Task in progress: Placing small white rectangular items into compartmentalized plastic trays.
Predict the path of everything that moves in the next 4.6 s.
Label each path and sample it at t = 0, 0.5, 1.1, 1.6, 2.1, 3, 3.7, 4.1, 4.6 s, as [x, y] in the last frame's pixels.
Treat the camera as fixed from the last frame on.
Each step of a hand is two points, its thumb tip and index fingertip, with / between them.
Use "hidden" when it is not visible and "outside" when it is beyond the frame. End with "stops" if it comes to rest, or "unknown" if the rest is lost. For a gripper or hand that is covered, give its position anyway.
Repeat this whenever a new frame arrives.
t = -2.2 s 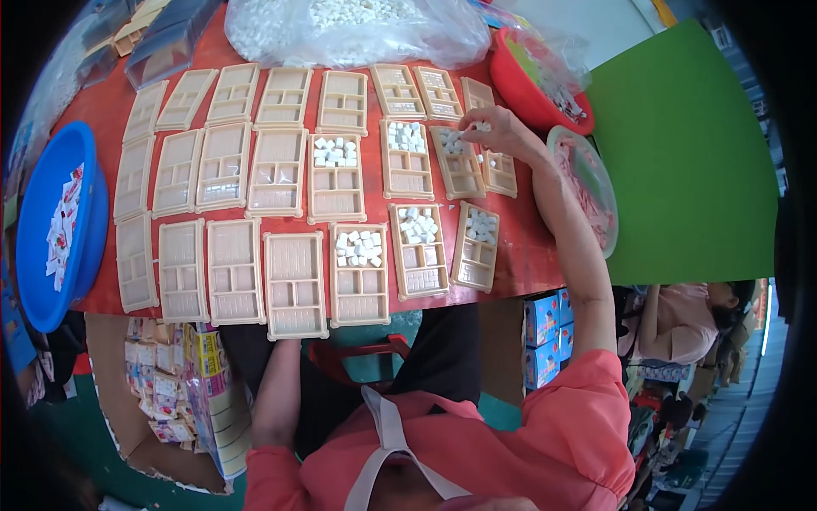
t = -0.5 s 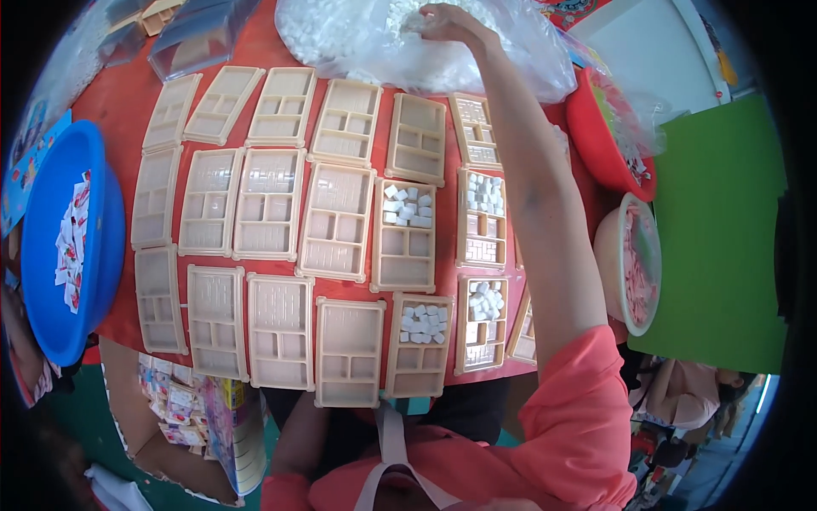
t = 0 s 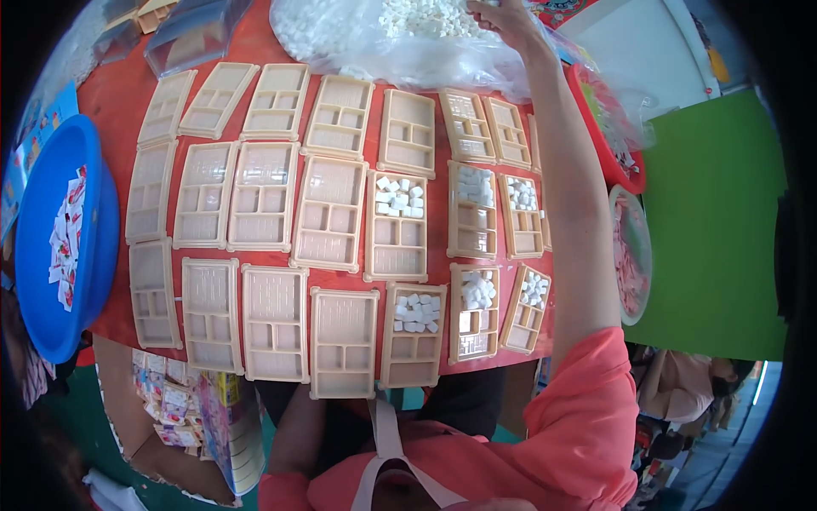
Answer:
handful of white candy pieces: [486, 6] [522, 103] [507, 101] [474, 86] [511, 109] [511, 109] [511, 109] [511, 109] hidden
handful of white candy pieces: hidden hidden hidden hidden [471, 25] [474, 96] [474, 106] stops
handful of white candy pieces: hidden hidden hidden hidden hidden hidden [438, 26] [463, 18] [425, 14]
right hand: [467, 3]/[463, 5] [514, 112]/[512, 105] [515, 102]/[520, 97] [465, 98]/[468, 87] [453, 30]/[455, 19] [481, 103]/[478, 92] [434, 33]/[436, 24] [445, 25]/[451, 23] [412, 24]/[416, 10]

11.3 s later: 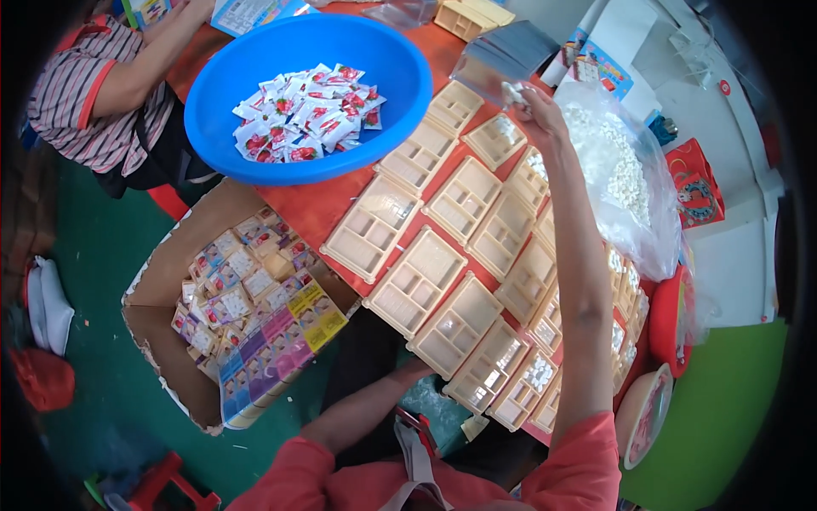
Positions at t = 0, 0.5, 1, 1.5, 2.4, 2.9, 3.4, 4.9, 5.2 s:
handful of white candy pieces: [514, 96] [471, 76] [469, 91] [472, 93] [464, 96] stops
handful of white candy pieces: hidden hidden hidden hidden hidden hidden [618, 182] [477, 158] [466, 164]
right hand: [521, 88]/[514, 83] [457, 78]/[462, 77] [465, 99]/[468, 89] [474, 97]/[471, 79] [475, 89]/[478, 92] [475, 104]/[476, 101] [614, 186]/[620, 178] [472, 159]/[474, 145] [473, 175]/[474, 161]

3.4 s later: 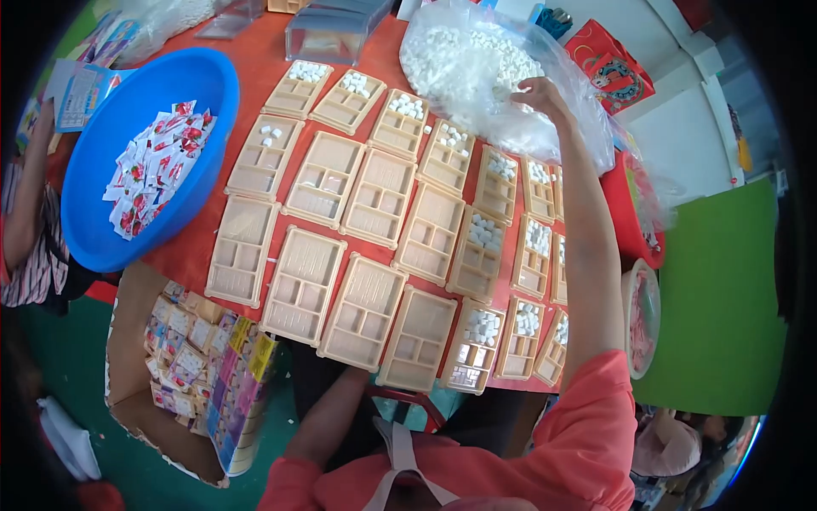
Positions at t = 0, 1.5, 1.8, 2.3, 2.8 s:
handful of white candy pieces: [522, 89] [336, 134] [334, 143] [336, 150] [336, 150]
left hand: [370, 315]/[379, 296] [404, 321]/[389, 292] unknown
right hand: [513, 95]/[518, 85] [322, 134]/[321, 117] [327, 149]/[326, 134] [524, 91]/[526, 87] [505, 94]/[507, 89]

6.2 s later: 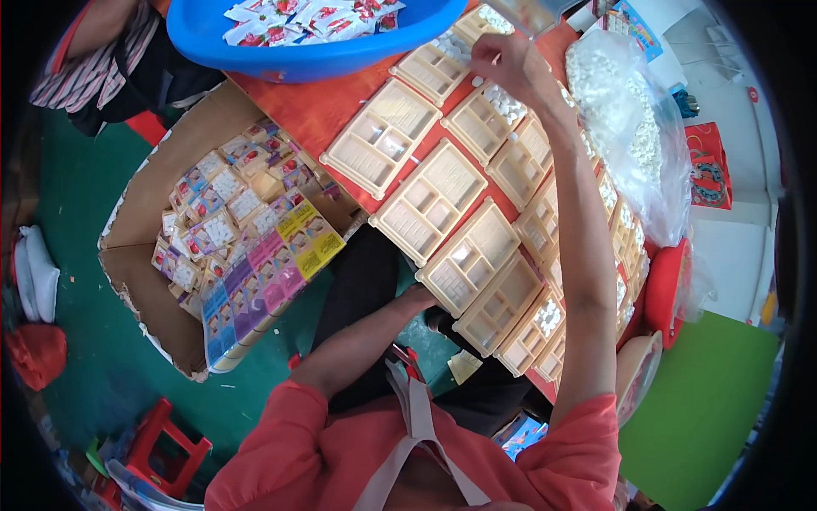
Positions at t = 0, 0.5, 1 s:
right hand: [477, 64]/[479, 57] [445, 73]/[446, 66] [457, 80]/[455, 73]

